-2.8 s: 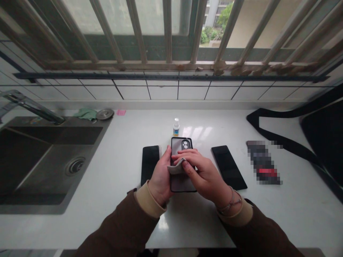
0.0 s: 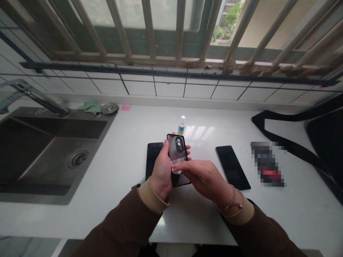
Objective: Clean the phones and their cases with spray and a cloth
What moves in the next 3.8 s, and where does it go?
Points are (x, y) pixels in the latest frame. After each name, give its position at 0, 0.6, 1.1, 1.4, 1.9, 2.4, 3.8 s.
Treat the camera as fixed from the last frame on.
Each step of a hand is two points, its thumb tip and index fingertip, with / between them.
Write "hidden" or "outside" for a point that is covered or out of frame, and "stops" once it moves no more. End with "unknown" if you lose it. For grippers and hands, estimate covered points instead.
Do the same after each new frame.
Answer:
translucent black-rimmed phone case: (178, 158) (181, 159) (171, 154) (176, 155) (181, 160) (168, 151) (190, 170)
small gray cleaning cloth: (178, 166) (205, 144) (174, 169) (185, 161) (185, 151) (176, 170) (199, 139)
left hand: (167, 141)/(180, 137) (172, 139)/(188, 140) (160, 137)/(175, 135) (166, 136)/(185, 138) (173, 139)/(190, 139) (155, 135)/(171, 135) (190, 146)/(194, 146)
right hand: (182, 171)/(174, 171) (213, 142)/(205, 139) (180, 175)/(169, 171) (194, 154)/(185, 153) (190, 159)/(181, 155) (182, 171)/(177, 172) (205, 149)/(201, 137)

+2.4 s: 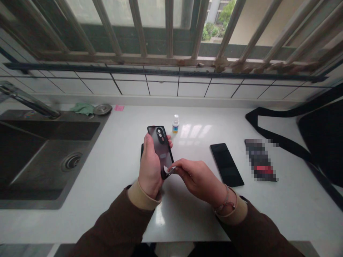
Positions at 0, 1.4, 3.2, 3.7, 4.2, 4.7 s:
translucent black-rimmed phone case: (161, 151) (183, 169) (162, 154) (184, 147) (169, 152) (177, 162)
small gray cleaning cloth: (169, 170) (191, 138) (186, 159) (189, 153) (173, 174) (203, 138)
left hand: (148, 135)/(164, 134) (183, 146)/(187, 145) (143, 134)/(166, 137) (171, 140)/(163, 134) (161, 137)/(173, 140) (170, 138)/(187, 144)
right hand: (175, 171)/(170, 172) (198, 148)/(193, 136) (190, 152)/(189, 159) (193, 148)/(188, 150) (178, 171)/(168, 167) (206, 140)/(200, 137)

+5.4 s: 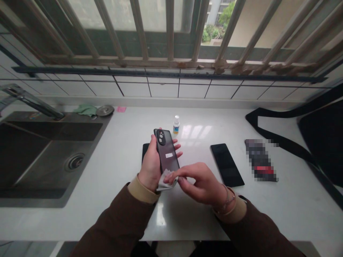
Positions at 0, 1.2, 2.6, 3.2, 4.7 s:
translucent black-rimmed phone case: (167, 153) (179, 165) (177, 160) (155, 146) (184, 165)
small gray cleaning cloth: (167, 181) (195, 137) (197, 143) (181, 167) (183, 142)
left hand: (154, 135)/(171, 135) (178, 144)/(183, 138) (175, 142)/(185, 142) (142, 137)/(152, 131) (187, 149)/(188, 145)
right hand: (177, 176)/(168, 178) (201, 145)/(195, 138) (202, 148)/(194, 142) (191, 159)/(181, 156) (190, 154)/(181, 148)

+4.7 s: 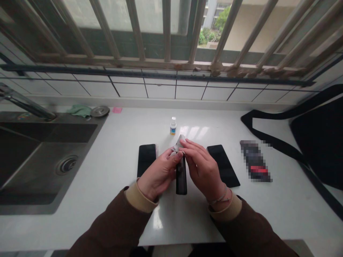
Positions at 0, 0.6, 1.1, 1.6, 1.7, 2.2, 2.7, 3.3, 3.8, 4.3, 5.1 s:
translucent black-rimmed phone case: (181, 168) (160, 148) (174, 161) (180, 160) stops
small gray cleaning cloth: (180, 144) (173, 166) (179, 163) (181, 158) (183, 157) (207, 157) (202, 160) (205, 151) (203, 154) (189, 140) (200, 146)
black smartphone: (224, 166) (224, 166) (224, 166) (224, 166) (224, 166) (223, 170) (214, 176) (202, 166) (201, 178) (190, 169) (175, 153)
left hand: (184, 151)/(185, 147) (155, 135)/(154, 134) (178, 148)/(173, 143) (182, 161)/(179, 143) (184, 162)/(181, 144) (197, 185)/(195, 159) (197, 180)/(194, 157) (205, 182)/(195, 146) (206, 181)/(203, 153) (180, 152)/(198, 161) (163, 141)/(183, 144)
right hand: (187, 156)/(178, 150) (186, 175)/(175, 174) (185, 153)/(181, 155) (187, 153)/(183, 154) (191, 151)/(188, 152) (210, 149)/(208, 151) (203, 150)/(202, 154) (210, 139)/(207, 147) (204, 141)/(203, 149) (199, 147)/(191, 140) (211, 143)/(203, 141)

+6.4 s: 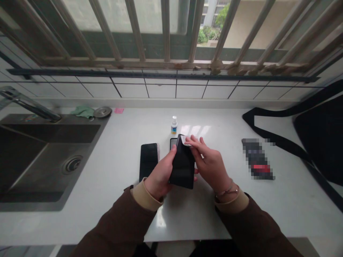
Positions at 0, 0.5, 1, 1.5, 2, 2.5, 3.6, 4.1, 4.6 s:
small gray cleaning cloth: (186, 141) (175, 176) (182, 147) (210, 139) (203, 139) (198, 141) (174, 161) (199, 144) (189, 153)
black smartphone: (183, 163) (171, 152) (178, 158) (175, 152) (184, 167) (189, 177) (167, 147) (167, 143) (169, 147)
left hand: (176, 145)/(191, 149) (163, 142)/(181, 144) (171, 143)/(185, 144) (166, 141)/(185, 144) (178, 148)/(199, 161) (185, 154)/(205, 173) (159, 140)/(173, 137) (157, 134)/(171, 132) (188, 160)/(166, 133)
right hand: (192, 149)/(184, 143) (184, 169)/(175, 173) (191, 153)/(181, 146) (218, 135)/(211, 135) (209, 136)/(204, 138) (206, 137)/(202, 139) (183, 167)/(173, 165) (203, 137)/(199, 137) (190, 145)/(184, 145)

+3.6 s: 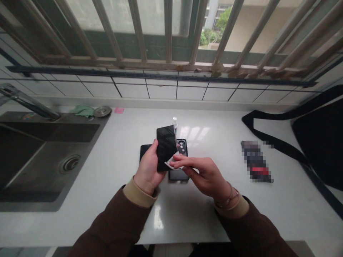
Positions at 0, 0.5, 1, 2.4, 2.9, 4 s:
small gray cleaning cloth: (174, 163) (199, 146) (189, 155) (182, 151) (176, 166) (172, 171)
black smartphone: (167, 148) (167, 144) (169, 148) (180, 173) (178, 156) (168, 146)
left hand: (159, 140)/(173, 138) (157, 135)/(172, 133) (188, 162)/(167, 134) (185, 151)/(191, 162) (176, 143)/(182, 148) (157, 135)/(179, 137)
right hand: (183, 169)/(173, 167) (203, 139)/(199, 139) (190, 147)/(184, 147) (191, 158)/(181, 156) (181, 186)/(168, 188) (179, 189)/(169, 195)

